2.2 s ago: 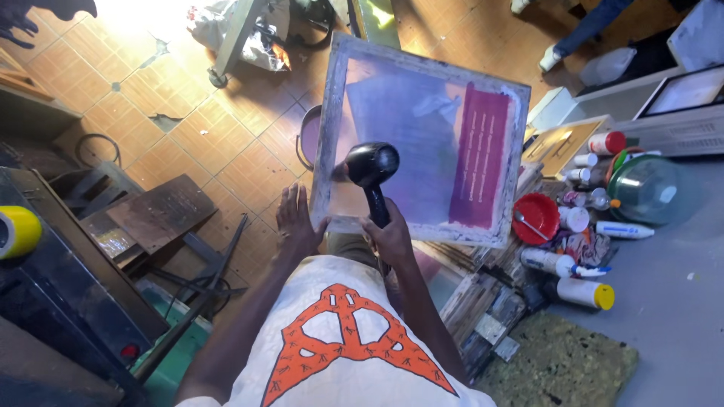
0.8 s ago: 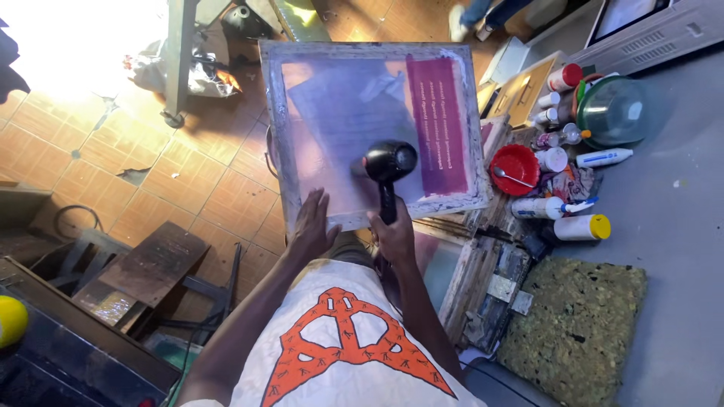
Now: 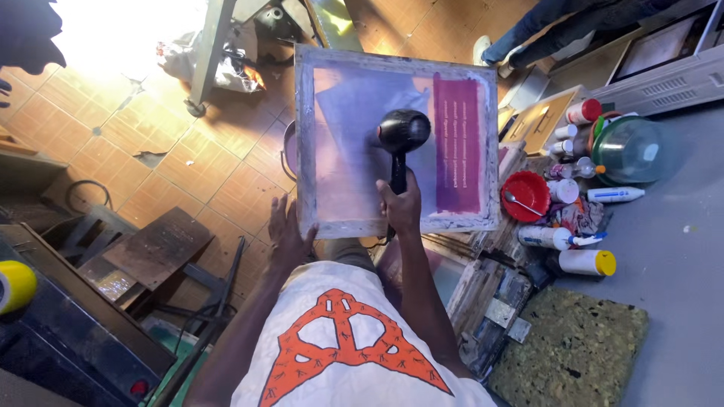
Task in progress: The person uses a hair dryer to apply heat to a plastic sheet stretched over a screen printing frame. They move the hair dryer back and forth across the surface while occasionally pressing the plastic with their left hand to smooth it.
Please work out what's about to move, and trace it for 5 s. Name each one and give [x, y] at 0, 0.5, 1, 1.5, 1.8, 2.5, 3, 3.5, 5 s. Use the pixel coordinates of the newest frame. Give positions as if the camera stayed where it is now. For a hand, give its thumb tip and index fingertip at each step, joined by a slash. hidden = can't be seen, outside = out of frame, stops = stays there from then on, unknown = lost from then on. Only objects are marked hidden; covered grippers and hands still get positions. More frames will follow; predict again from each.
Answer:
black hair dryer: [402, 138] [395, 117] [375, 85] [343, 68] [338, 104] [349, 193] [366, 213] [387, 217] [375, 151]
left hand: [318, 224]/[295, 200] [343, 192]/[328, 171] [340, 181]/[324, 159] [341, 190]/[319, 163] [337, 199]/[309, 166] [323, 240]/[298, 191] [308, 209]/[311, 198] [341, 204]/[350, 199] [332, 223]/[330, 222]
right hand: [380, 182]/[388, 176] [374, 162]/[382, 154] [362, 133]/[369, 121] [339, 120]/[345, 103] [339, 153]/[343, 138] [352, 239]/[353, 220] [361, 259]/[372, 237] [377, 262]/[383, 252] [359, 196]/[365, 189]

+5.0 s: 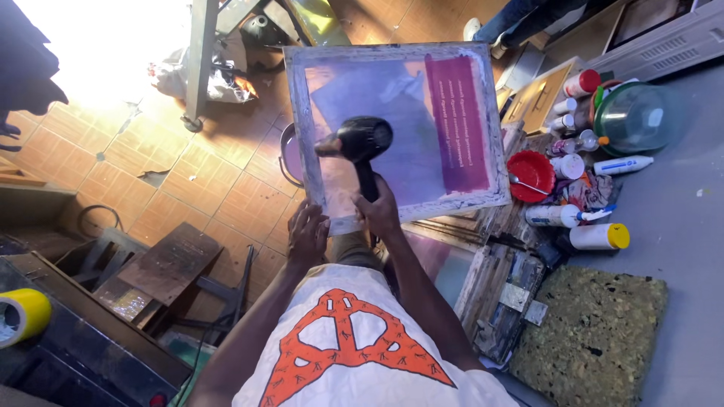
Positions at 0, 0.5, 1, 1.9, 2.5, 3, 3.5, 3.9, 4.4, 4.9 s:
black hair dryer: [362, 145] [369, 187] [391, 183] [451, 209] [496, 203] [547, 197] [544, 184] [534, 169] [501, 141] [444, 109]
left hand: [328, 221]/[326, 221] [324, 218]/[322, 216] [343, 207]/[339, 199] [395, 206]/[395, 192] [429, 186]/[431, 185] [438, 190]/[436, 184] [437, 193]/[433, 185] [430, 197]/[426, 189] [422, 196]/[419, 189] [391, 173]/[359, 157]
right hand: [351, 192]/[357, 184] [363, 235]/[368, 225] [377, 230]/[384, 218] [433, 251]/[439, 246] [486, 238]/[487, 234] [530, 231]/[534, 232] [527, 220]/[528, 219] [515, 208]/[520, 200] [490, 185]/[493, 176] [445, 156]/[446, 147]

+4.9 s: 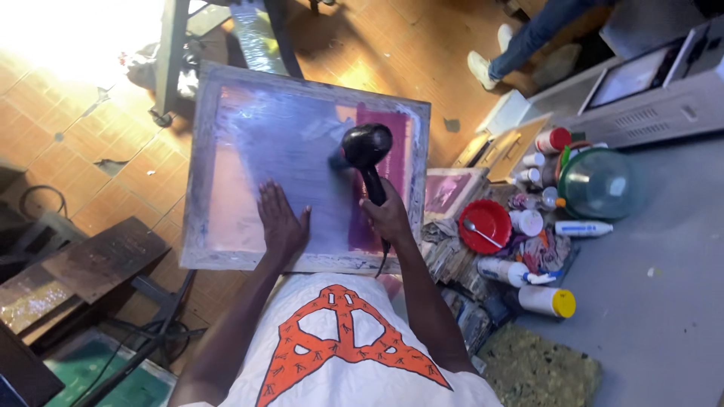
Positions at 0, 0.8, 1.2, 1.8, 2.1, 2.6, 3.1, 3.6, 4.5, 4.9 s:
black hair dryer: [365, 151] [331, 132] [349, 174] [345, 171] [323, 173] [349, 211] [336, 200] [329, 143] [286, 74] [246, 74]
left hand: [312, 207]/[279, 186] [327, 232]/[304, 205] [307, 221]/[276, 198] [342, 251]/[327, 221] [308, 241]/[282, 216] [309, 232]/[271, 206] [308, 231]/[275, 202] [280, 219]/[255, 183] [260, 239]/[258, 208] [246, 233]/[232, 196]
right hand: [360, 200]/[364, 191] [330, 183]/[336, 175] [350, 225]/[354, 215] [341, 221]/[347, 214] [324, 225]/[329, 218] [357, 259]/[358, 240] [334, 249]/[337, 237] [311, 192]/[319, 190] [268, 125]/[289, 116] [234, 128]/[246, 122]

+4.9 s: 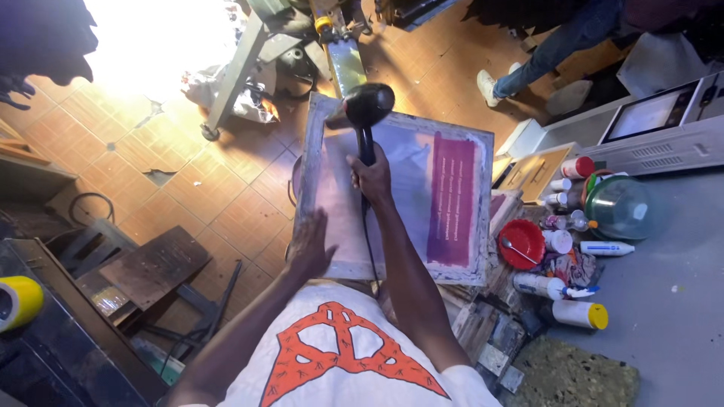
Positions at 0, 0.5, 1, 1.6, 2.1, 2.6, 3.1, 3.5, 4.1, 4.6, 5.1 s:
black hair dryer: [365, 111] [360, 152] [359, 194] [352, 157] [351, 212] [423, 245] [439, 245] [445, 205] [457, 167] [414, 135] [392, 131]
left hand: [338, 247]/[327, 213] [328, 237]/[304, 207] [324, 213]/[315, 189] [311, 223]/[301, 203] [300, 220]/[307, 214] [364, 238]/[363, 218] [370, 245]/[365, 221] [367, 241]/[361, 217] [387, 223]/[375, 200] [394, 226]/[381, 202] [393, 226]/[382, 203]
right hand: [349, 156]/[357, 150] [344, 200]/[353, 191] [352, 239]/[363, 221] [341, 204]/[354, 188] [346, 261]/[351, 250] [398, 282]/[405, 278] [412, 278]/[417, 279] [420, 241]/[426, 243] [437, 203]/[444, 203] [408, 176]/[419, 159] [394, 178]/[394, 160]

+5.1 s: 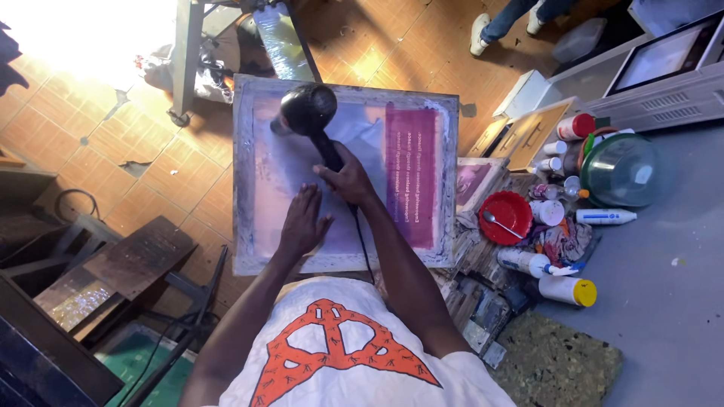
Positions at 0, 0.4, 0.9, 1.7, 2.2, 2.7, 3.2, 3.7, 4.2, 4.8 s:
black hair dryer: [308, 114] [339, 134] [444, 140] [481, 151] [479, 142] [449, 110] [437, 99] [435, 104] [466, 109] [454, 137]
left hand: [333, 216]/[321, 191] [330, 214]/[320, 192] [326, 210]/[318, 193] [405, 203]/[391, 180] [404, 176]/[392, 153] [394, 168]/[382, 146] [393, 167]/[381, 147] [388, 166]/[373, 146] [371, 157]/[347, 131] [379, 184]/[360, 158]
right hand: [315, 168]/[317, 147] [345, 183]/[353, 157] [426, 186]/[434, 178] [458, 190]/[465, 190] [454, 182]/[463, 180] [427, 156]/[434, 150] [417, 145]/[423, 141] [418, 151]/[424, 144] [443, 152]/[451, 151] [436, 181]/[443, 178]

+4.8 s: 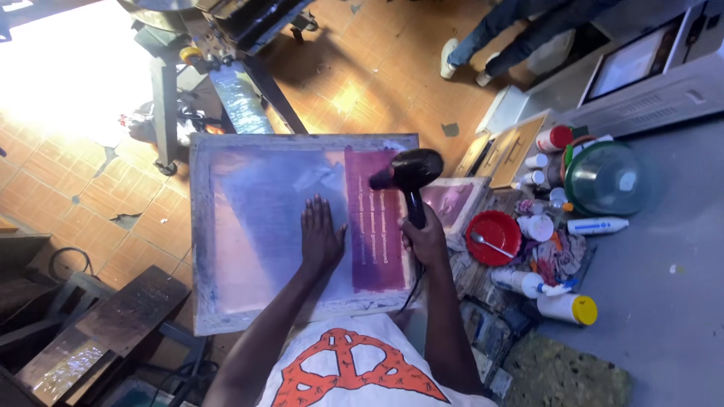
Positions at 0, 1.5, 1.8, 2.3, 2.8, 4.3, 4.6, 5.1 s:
black hair dryer: [413, 174] [402, 264] [377, 254] [435, 296] [398, 328] [238, 291] [307, 290] [406, 304]
left hand: [348, 225]/[326, 201] [371, 294]/[356, 263] [347, 291]/[326, 261] [325, 304]/[312, 273] [298, 319]/[284, 289] [211, 295]/[215, 297] [260, 286]/[260, 286] [336, 285]/[337, 272]
right hand: [399, 220]/[406, 216] [397, 308]/[404, 300] [377, 306]/[380, 284] [405, 333]/[412, 327] [369, 365]/[377, 359] [244, 344]/[253, 315] [296, 346]/[307, 319] [373, 344]/[383, 335]

